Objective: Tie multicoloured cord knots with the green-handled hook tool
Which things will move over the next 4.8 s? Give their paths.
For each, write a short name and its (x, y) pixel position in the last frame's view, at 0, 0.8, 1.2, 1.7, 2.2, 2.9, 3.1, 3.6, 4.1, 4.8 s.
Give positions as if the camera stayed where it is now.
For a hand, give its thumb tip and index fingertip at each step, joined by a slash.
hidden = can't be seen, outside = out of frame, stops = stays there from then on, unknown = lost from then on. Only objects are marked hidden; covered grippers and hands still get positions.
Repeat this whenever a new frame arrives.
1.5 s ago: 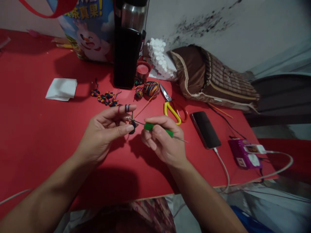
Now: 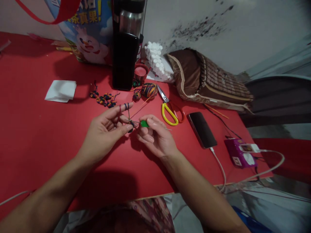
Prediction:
green-handled crochet hook: (147, 124) (150, 145) (153, 140) (147, 145) (148, 138) (151, 137) (152, 135) (151, 137) (152, 139) (155, 133)
multicoloured knotted cord piece: (131, 127) (132, 131) (133, 128) (133, 130) (129, 129) (122, 125) (122, 125) (120, 125) stops
left hand: (137, 127)/(133, 105) (136, 125)/(132, 105) (135, 123)/(131, 103) (137, 122)/(130, 105) (139, 124)/(131, 106) (130, 119)/(126, 103) (130, 119)/(125, 102) (127, 119)/(125, 104) (118, 122)/(125, 109) (122, 125)/(125, 111)
right hand: (147, 119)/(142, 119) (138, 137)/(130, 124) (140, 134)/(132, 123) (136, 136)/(128, 122) (140, 135)/(134, 120) (141, 135)/(135, 124) (143, 133)/(137, 122) (141, 134)/(135, 124) (141, 137)/(132, 129) (147, 133)/(140, 125)

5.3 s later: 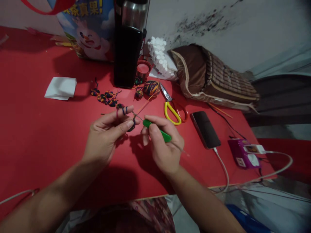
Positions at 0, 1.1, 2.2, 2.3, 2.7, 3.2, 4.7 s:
green-handled crochet hook: (157, 131) (156, 137) (170, 124) (167, 126) (165, 124) (167, 123) (160, 123)
multicoloured knotted cord piece: (132, 125) (136, 129) (158, 128) (155, 132) (153, 129) (156, 126) (152, 130)
left hand: (136, 121)/(131, 108) (140, 127)/(131, 97) (144, 128)/(141, 112) (150, 137)/(148, 124) (148, 135)/(148, 138) (141, 132)/(140, 134) (130, 130)/(140, 110)
right hand: (149, 125)/(144, 118) (148, 132)/(141, 122) (165, 119)/(159, 113) (160, 121)/(153, 115) (159, 118)/(154, 112) (161, 116)/(155, 111) (154, 115)/(148, 113)

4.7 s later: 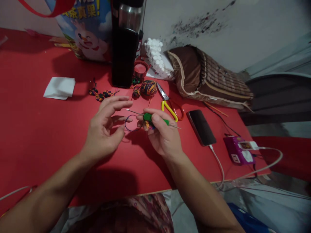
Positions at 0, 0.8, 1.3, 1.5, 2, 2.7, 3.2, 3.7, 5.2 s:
green-handled crochet hook: (155, 120) (151, 119) (145, 124) (147, 124) (144, 123) (159, 116) (153, 119) (148, 122) (146, 131)
multicoloured knotted cord piece: (148, 126) (145, 123) (140, 130) (141, 130) (138, 128) (152, 121) (145, 122) (133, 119) (131, 126)
left hand: (128, 127)/(136, 108) (135, 131)/(132, 94) (134, 132)/(132, 94) (134, 136)/(135, 99) (125, 113)/(121, 92) (132, 128)/(139, 114) (132, 116)/(134, 101) (135, 121)/(129, 99) (136, 122)/(129, 100)
right hand: (150, 112)/(144, 110) (148, 111)/(143, 110) (141, 118)/(136, 116) (142, 118)/(136, 116) (140, 117)/(135, 115) (157, 108)/(152, 106) (148, 113)/(145, 108) (143, 118)/(139, 112) (140, 128)/(133, 118)

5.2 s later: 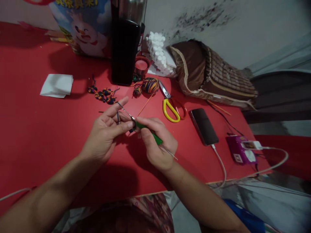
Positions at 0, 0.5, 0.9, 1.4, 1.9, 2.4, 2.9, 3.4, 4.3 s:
green-handled crochet hook: (149, 132) (150, 132) (153, 131) (155, 131) (157, 133) (159, 128) (155, 125) (152, 130) (154, 133)
multicoloured knotted cord piece: (133, 126) (133, 127) (127, 125) (124, 125) (115, 125) (126, 128) (127, 123) (132, 126) (118, 125)
left hand: (138, 122)/(131, 98) (141, 125)/(134, 102) (133, 124)/(131, 99) (129, 123)/(130, 99) (119, 122)/(129, 104) (133, 126)/(133, 105) (137, 119)/(135, 106) (139, 120)/(133, 103) (124, 119)/(129, 105)
right hand: (142, 129)/(135, 118) (142, 128)/(134, 118) (145, 126)/(138, 118) (146, 127)/(139, 117) (146, 129)/(139, 121) (153, 124)/(145, 118) (151, 120)/(143, 115) (145, 124)/(137, 117) (144, 129)/(135, 121)

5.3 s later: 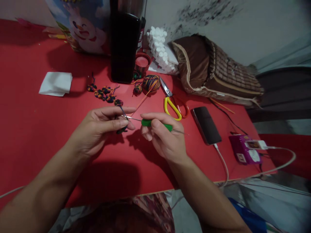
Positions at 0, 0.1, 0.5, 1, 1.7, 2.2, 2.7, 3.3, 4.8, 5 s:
green-handled crochet hook: (156, 126) (156, 123) (154, 125) (159, 120) (154, 114) (151, 118) (152, 118) (152, 120) (160, 124) (159, 130)
multicoloured knotted cord piece: (122, 127) (124, 127) (130, 129) (134, 122) (142, 122) (132, 118) (131, 116) (130, 117) (132, 124) (132, 126)
left hand: (133, 122)/(133, 109) (136, 122)/(136, 107) (142, 130)/(144, 112) (143, 128)/(141, 111) (138, 117)/(139, 107) (139, 120)/(132, 105) (138, 118)/(132, 101) (136, 119)/(131, 99) (138, 128)/(136, 105) (139, 128)/(136, 105)
right hand: (152, 121)/(144, 115) (152, 118)/(143, 114) (144, 120)/(139, 119) (147, 114)/(143, 113) (158, 108)/(152, 109) (147, 109)/(146, 108) (149, 110)/(147, 108) (144, 112)/(141, 109) (144, 121)/(138, 119) (136, 128)/(137, 126)

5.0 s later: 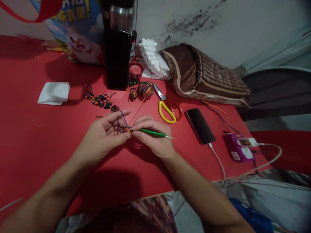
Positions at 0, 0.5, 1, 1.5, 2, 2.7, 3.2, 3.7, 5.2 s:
green-handled crochet hook: (153, 133) (155, 129) (155, 125) (155, 126) (151, 128) (152, 127) (154, 126) (163, 129) (159, 135)
multicoloured knotted cord piece: (127, 130) (131, 128) (132, 129) (134, 132) (131, 130) (131, 129) (134, 133) (133, 133) (129, 128)
left hand: (134, 132)/(131, 111) (135, 130)/(130, 111) (136, 132)/(131, 109) (138, 134)/(135, 112) (136, 132)/(130, 112) (135, 129)/(129, 112) (138, 135)/(133, 113) (136, 133)/(133, 114) (132, 126)/(127, 111)
right hand: (131, 132)/(132, 131) (135, 126)/(138, 124) (146, 118)/(141, 121) (147, 118)/(143, 126) (133, 131)/(135, 124) (134, 127)/(137, 124) (149, 115)/(139, 128) (158, 114)/(142, 132) (149, 122)/(134, 129)

